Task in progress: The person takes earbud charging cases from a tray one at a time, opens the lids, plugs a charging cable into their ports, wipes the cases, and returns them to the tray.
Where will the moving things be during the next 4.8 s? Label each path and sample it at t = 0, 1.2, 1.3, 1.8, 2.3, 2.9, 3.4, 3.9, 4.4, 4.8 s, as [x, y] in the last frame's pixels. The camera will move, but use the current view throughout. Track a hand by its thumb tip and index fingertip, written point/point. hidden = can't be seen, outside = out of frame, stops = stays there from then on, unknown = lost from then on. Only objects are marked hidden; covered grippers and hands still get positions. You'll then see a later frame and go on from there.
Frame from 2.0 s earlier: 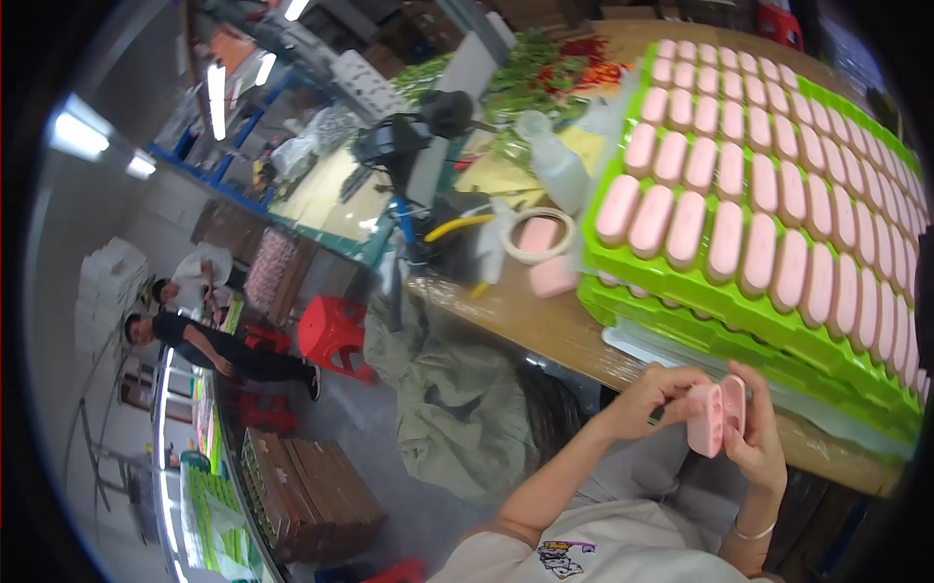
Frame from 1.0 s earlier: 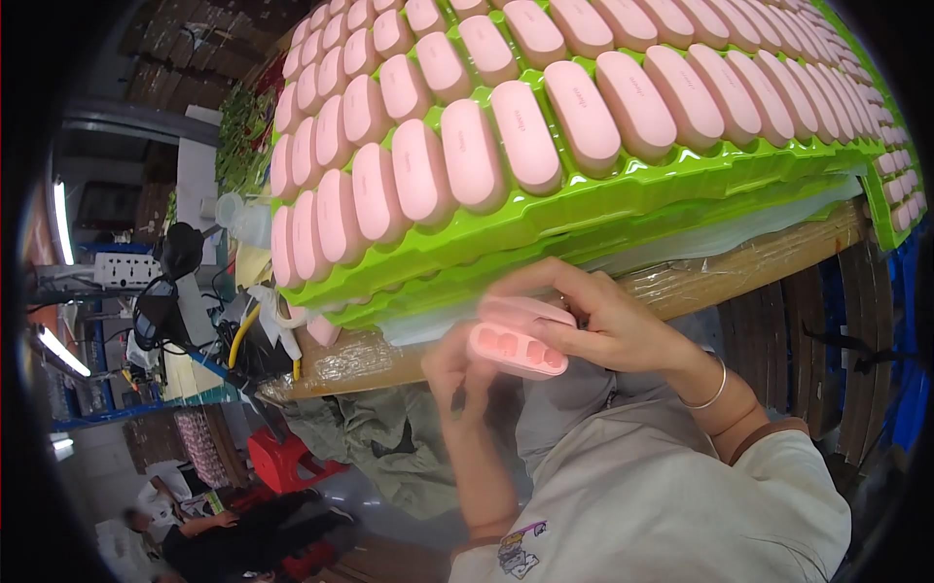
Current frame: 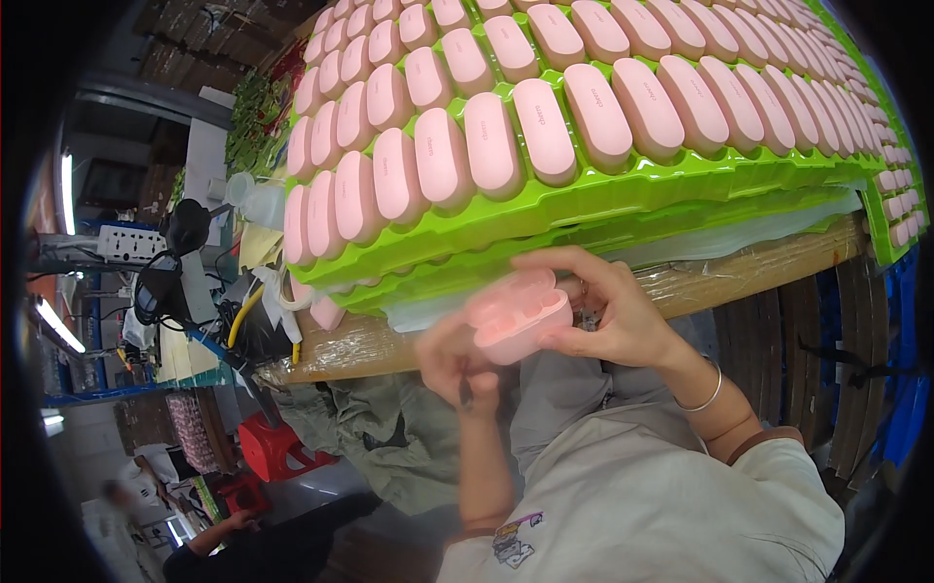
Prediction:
pink earbud charging case: [520, 316] [516, 323] [516, 323] [514, 322] [511, 320] [506, 329] stops
short black charging cable: [466, 391] [443, 389] [443, 390] [442, 396] [452, 391] [447, 388] [441, 368] [446, 357] [449, 371] [443, 377]
left hand: [491, 379]/[465, 311] [493, 366]/[454, 296] [486, 365]/[461, 305] [483, 369]/[462, 301] [517, 358]/[468, 297] [487, 360]/[470, 307] [461, 331]/[475, 304] [458, 328]/[473, 308] [464, 339]/[474, 314] [465, 346]/[474, 315]
right hand: [543, 343]/[523, 260] [541, 342]/[529, 285] [538, 342]/[528, 275] [536, 345]/[525, 245] [542, 342]/[524, 256] [536, 348]/[515, 258] [533, 353]/[522, 265] [530, 351]/[521, 256] [528, 348]/[520, 250] [527, 341]/[522, 244]

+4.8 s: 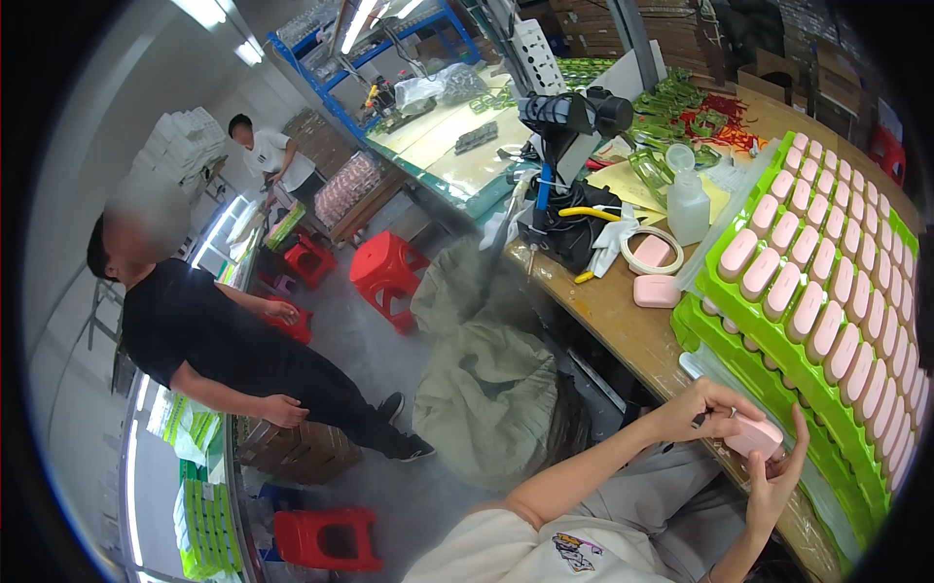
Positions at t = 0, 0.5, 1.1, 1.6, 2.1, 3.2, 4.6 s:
short black charging cable: [699, 420] [704, 423] [710, 428] [704, 427] [703, 442] [720, 433] hidden
left hand: [739, 420]/[753, 411] [749, 407]/[759, 401] [741, 453]/[757, 377] [730, 452]/[747, 397] [728, 465]/[751, 410] [747, 449]/[750, 409] [746, 417]/[748, 389]

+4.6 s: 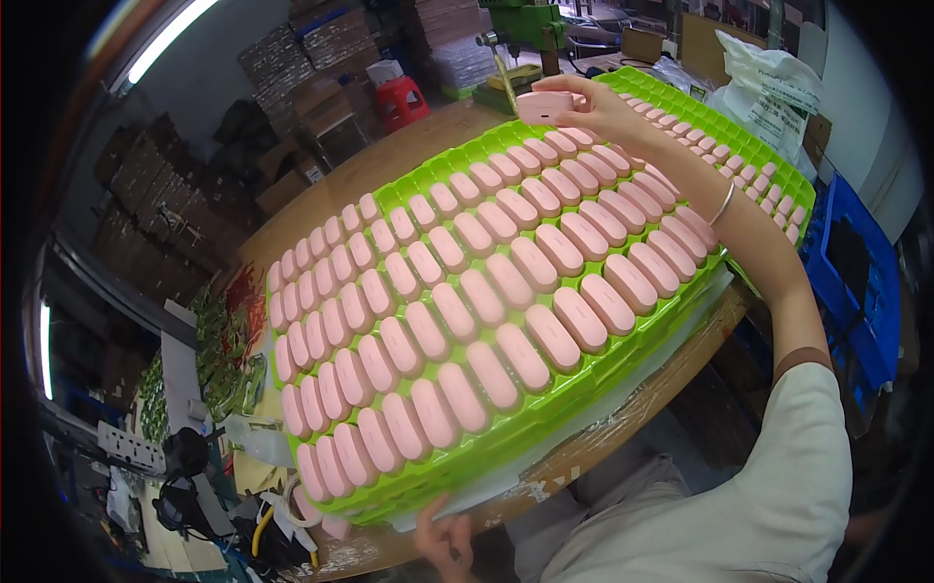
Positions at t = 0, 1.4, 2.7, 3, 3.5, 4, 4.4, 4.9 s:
pink earbud charging case: [369, 207] [369, 207] [369, 207] [369, 207] [369, 207] [362, 207] [393, 305] [492, 501]
short black charging cable: hidden [463, 545] [479, 544] [477, 546] [472, 546] [465, 549] [468, 550] [480, 533]
left hand: [459, 512]/[438, 495] [470, 508]/[465, 497] [478, 503]/[475, 499] [478, 505]/[475, 501] [477, 509]/[473, 504] [467, 508]/[465, 501] [467, 511]/[466, 506] [505, 528]/[450, 479]
right hand: [555, 117]/[538, 91] [449, 29]/[428, 8] unknown

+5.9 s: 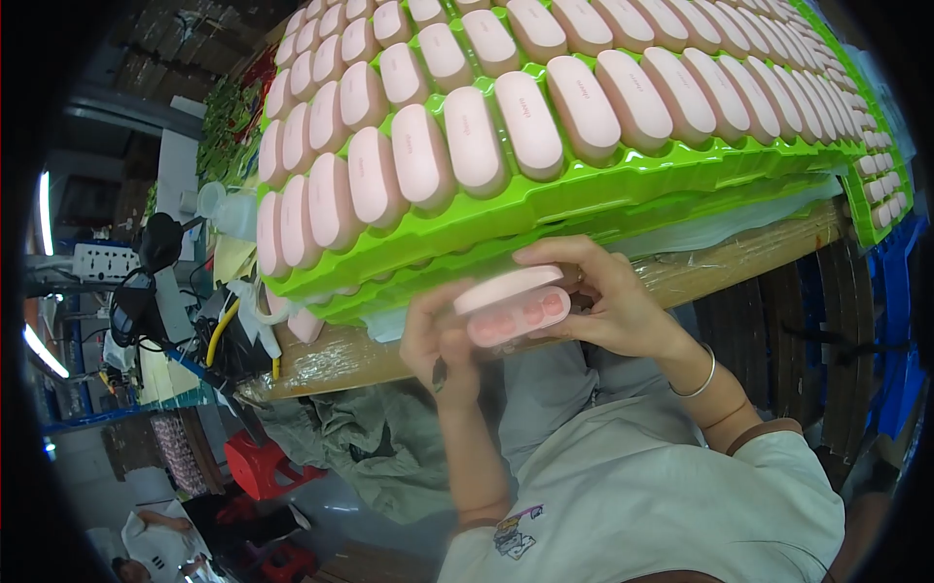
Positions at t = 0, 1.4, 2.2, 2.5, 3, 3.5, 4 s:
short black charging cable: [439, 373] [451, 375] [467, 369] [406, 421] [308, 376] [326, 370] [441, 389]
left hand: [448, 336]/[459, 290] [465, 343]/[433, 276] [492, 340]/[464, 273] [402, 372]/[383, 307] outside/[141, 572] outside [494, 365]/[434, 282]
right hand: [537, 332]/[523, 252] [541, 333]/[531, 233] [541, 340]/[522, 244] [544, 338]/[524, 243] [538, 346]/[518, 257] [535, 327]/[514, 252] [531, 341]/[520, 244]

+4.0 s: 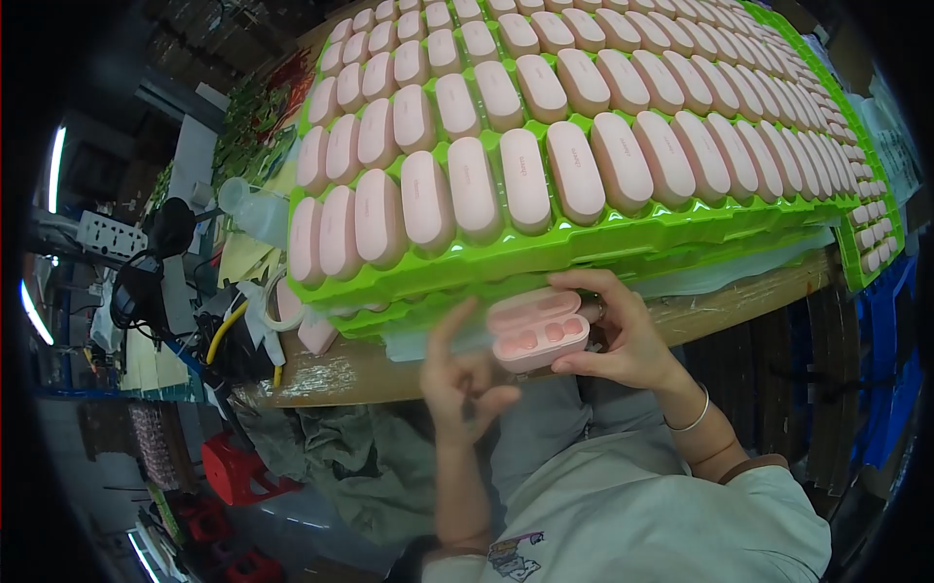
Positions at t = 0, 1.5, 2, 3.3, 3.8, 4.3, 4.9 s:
pink earbud charging case: [537, 329] [541, 354] [537, 349] [552, 347] stops
short black charging cable: [468, 408] [458, 435] [517, 449] [496, 405] [476, 408] [488, 414] [483, 396]
left hand: [524, 387]/[465, 307] [441, 386]/[461, 349] [539, 392]/[512, 340] [559, 373]/[476, 296] [536, 382]/[491, 325] [551, 380]/[513, 319] [533, 394]/[503, 329]
right hand: [556, 368]/[553, 278] [564, 379]/[540, 298] [561, 375]/[554, 315] [572, 371]/[585, 304] [566, 369]/[563, 286] [560, 371]/[551, 315] [560, 386]/[561, 319]

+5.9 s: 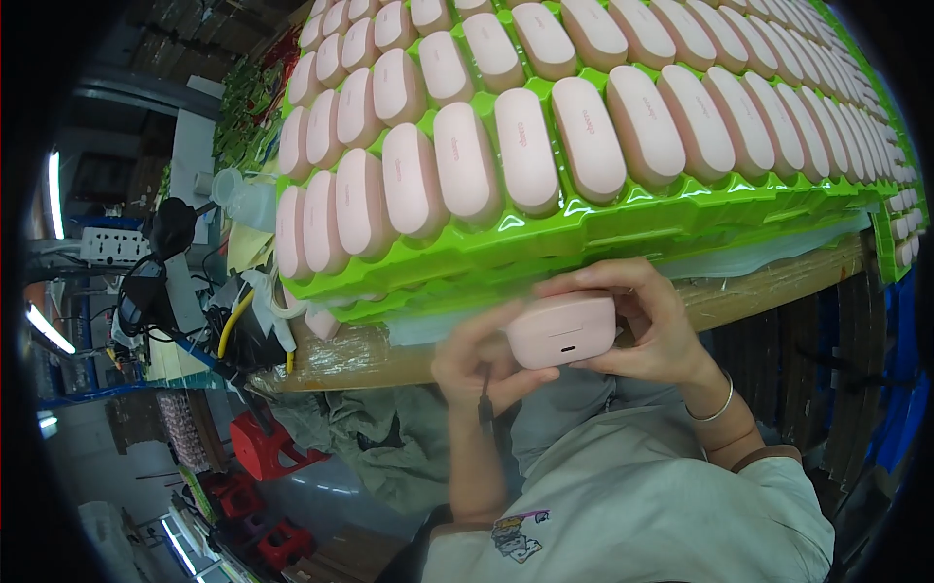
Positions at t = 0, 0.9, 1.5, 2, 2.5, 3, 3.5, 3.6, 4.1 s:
pink earbud charging case: [562, 329] [835, 98] outside hidden hidden hidden hidden hidden hidden
pink earbud charging case: hidden outside outside outside outside [563, 354] [540, 336] [540, 336] [550, 324]
short black charging cable: [485, 407] [480, 408] [473, 402] [472, 403] [474, 408] [478, 408] [471, 396] [470, 393] [480, 426]
left hand: [555, 378]/[510, 303] [518, 371]/[476, 293] [507, 357]/[473, 301] [506, 351]/[484, 303] [508, 346]/[493, 306] [511, 379]/[509, 300] [487, 348]/[506, 330] [481, 348]/[504, 328] [504, 403]/[484, 334]
right hand: [572, 364]/[572, 275] [871, 143]/[846, 71] outside outside outside [599, 376]/[572, 323] [574, 359]/[577, 276] [574, 361]/[579, 276] [583, 353]/[590, 268]

